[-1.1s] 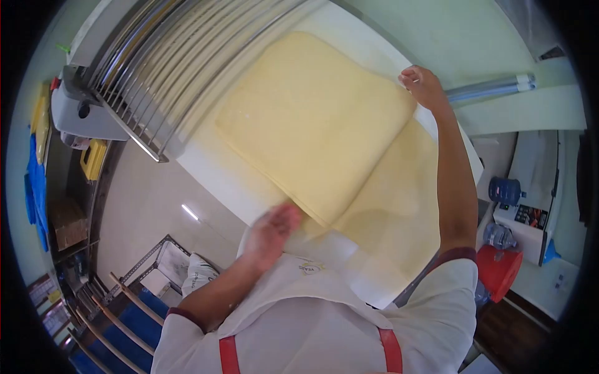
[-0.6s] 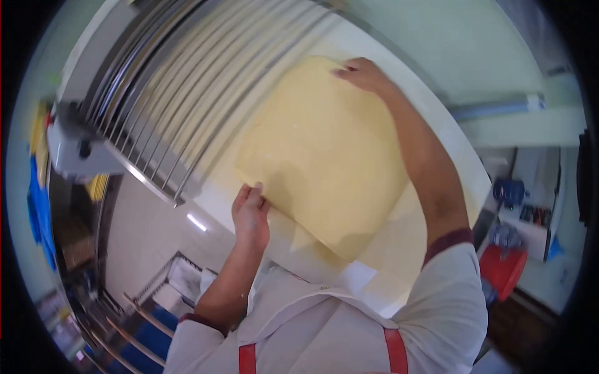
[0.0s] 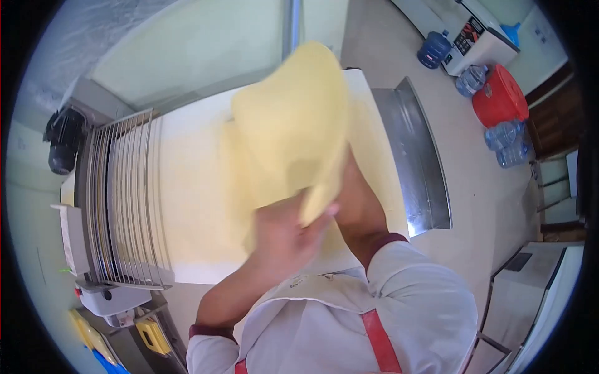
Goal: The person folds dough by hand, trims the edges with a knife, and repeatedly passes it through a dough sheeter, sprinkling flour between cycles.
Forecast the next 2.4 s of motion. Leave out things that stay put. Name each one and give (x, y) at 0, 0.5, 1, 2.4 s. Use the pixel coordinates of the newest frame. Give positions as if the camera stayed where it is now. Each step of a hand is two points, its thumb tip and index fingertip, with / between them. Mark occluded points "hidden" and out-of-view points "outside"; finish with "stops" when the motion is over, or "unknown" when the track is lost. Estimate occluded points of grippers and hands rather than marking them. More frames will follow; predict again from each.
folded yellow dough sheet: (295, 131) (322, 170) (309, 178) (350, 156)
left hand: (331, 205)/(326, 188) (251, 140)/(248, 122) (287, 112)/(274, 113) (379, 97)/(376, 98)
right hand: (327, 61)/(297, 61) (410, 169)/(391, 163) (352, 207)/(357, 201) (377, 138)/(386, 117)

